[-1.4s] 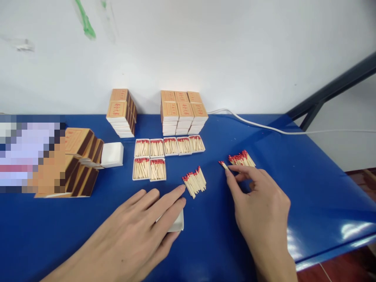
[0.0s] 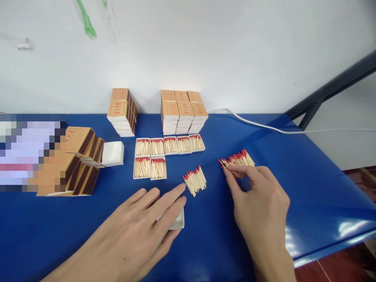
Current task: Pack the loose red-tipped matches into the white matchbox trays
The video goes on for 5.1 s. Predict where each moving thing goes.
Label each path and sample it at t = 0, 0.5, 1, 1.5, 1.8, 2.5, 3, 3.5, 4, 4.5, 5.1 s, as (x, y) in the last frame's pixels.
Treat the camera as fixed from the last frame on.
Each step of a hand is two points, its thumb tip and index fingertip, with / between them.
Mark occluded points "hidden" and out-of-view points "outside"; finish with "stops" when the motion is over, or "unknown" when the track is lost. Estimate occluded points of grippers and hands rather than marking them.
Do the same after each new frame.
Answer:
few red-tipped matches: (225, 167) (224, 167) (212, 173) (214, 173) (212, 173) (213, 173) (207, 177) (207, 177) (207, 177) (205, 174) (204, 174)
right hand: (229, 166)/(227, 169) (227, 165)/(229, 171) (214, 171)/(218, 180) (219, 170)/(220, 177) (216, 169)/(216, 175) (220, 168)/(219, 173) (212, 171)/(211, 178) (223, 171)/(226, 182) (217, 171)/(221, 181) (211, 167)/(214, 175) (206, 164)/(208, 169)

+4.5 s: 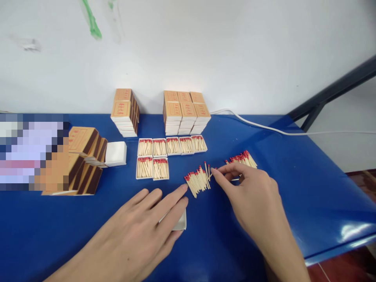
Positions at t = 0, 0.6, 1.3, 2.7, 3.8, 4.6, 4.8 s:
pair of red-tipped matches: hidden hidden (231, 168) (227, 169) (221, 171) (221, 170) (218, 173)
right hand: (213, 168)/(216, 176) (208, 164)/(210, 169) (233, 176)/(233, 177) (233, 167)/(233, 170) (225, 168)/(234, 179) (221, 166)/(225, 169) (220, 170)/(222, 176)

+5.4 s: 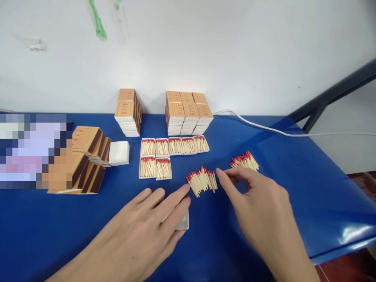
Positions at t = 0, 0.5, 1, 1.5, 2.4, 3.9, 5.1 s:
pinch of red-tipped matches: (234, 167) (235, 168) (233, 169) (232, 170) (230, 173) (214, 178) hidden
right hand: (220, 168)/(221, 176) (239, 167)/(238, 169) (237, 165)/(236, 169) (235, 165)/(236, 171) (233, 167)/(235, 175) (241, 168)/(238, 170) (191, 183)/(209, 174)

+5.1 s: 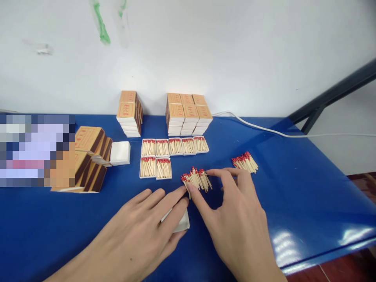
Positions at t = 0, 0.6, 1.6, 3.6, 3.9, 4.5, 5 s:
white matchbox tray: (177, 219) (177, 219) (177, 219) (177, 219) (177, 219) (177, 219) (183, 211)
large bunch of red-tipped matches: (197, 180) (195, 181) (201, 175) (204, 173) (203, 176) (204, 171) (204, 171)
left hand: (185, 220)/(191, 198) (178, 220)/(183, 203) (175, 211)/(180, 205) (179, 215)/(184, 221) (199, 196)/(204, 205) (178, 212)/(182, 183) (169, 215)/(176, 200)
right hand: (191, 182)/(208, 174) (186, 184)/(205, 174) (199, 177)/(205, 174) (196, 175)/(204, 168) (197, 178)/(204, 172) (203, 169)/(205, 174) (203, 176)/(208, 180)

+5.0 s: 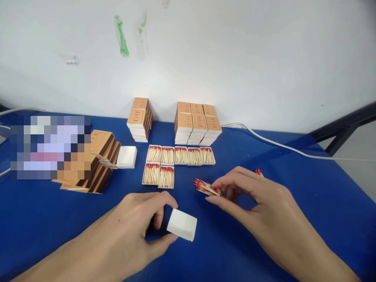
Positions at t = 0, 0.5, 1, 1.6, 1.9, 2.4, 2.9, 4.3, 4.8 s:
white matchbox tray: (182, 225) (191, 226) (194, 216) (194, 216) (194, 216) (194, 216) (194, 216) (199, 217) (198, 218)
large bunch of red-tipped matches: (207, 188) (192, 230) (190, 219) (191, 218) (194, 218) (194, 219) (195, 219) (198, 217) (200, 219)
left hand: (167, 227)/(176, 212) (177, 232)/(180, 223) (184, 228)/(180, 217) (186, 218)/(185, 218) (186, 218)/(194, 226) (179, 222)/(191, 215) (175, 224)/(191, 219) (183, 220)/(196, 189) (181, 222)/(193, 190)
right hand: (206, 192)/(211, 197) (194, 231)/(191, 234) (193, 223)/(191, 225) (194, 221)/(192, 226) (193, 220)/(192, 225) (194, 224)/(194, 227) (195, 223)/(195, 227) (205, 219)/(192, 224) (204, 218)/(189, 217)

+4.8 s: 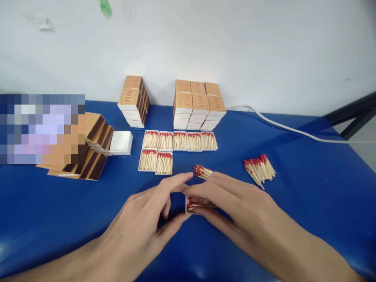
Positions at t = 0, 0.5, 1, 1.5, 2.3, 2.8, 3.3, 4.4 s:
white matchbox tray: (197, 204) (194, 206) (198, 201) (191, 204) (189, 198) (190, 199) (192, 201) (190, 202)
large bunch of red-tipped matches: (198, 204) (195, 206) (195, 201) (189, 204) (188, 198) (189, 200) stops
small bunch of red-tipped matches: (203, 172) (203, 172) (203, 172) (203, 172) (204, 174) (192, 197) (190, 200) (189, 201)
left hand: (178, 207)/(191, 175) (173, 212)/(189, 182) (178, 217)/(175, 181) (169, 207)/(181, 189) (169, 204)/(179, 181) (172, 205)/(181, 177) (173, 206)/(181, 178) (174, 208)/(182, 179)
right hand: (202, 204)/(186, 203) (210, 184)/(203, 177) (190, 228)/(183, 165) (214, 165)/(213, 160) (210, 174)/(210, 178) (213, 193)/(199, 207) (198, 204)/(193, 213) (199, 206)/(197, 203)

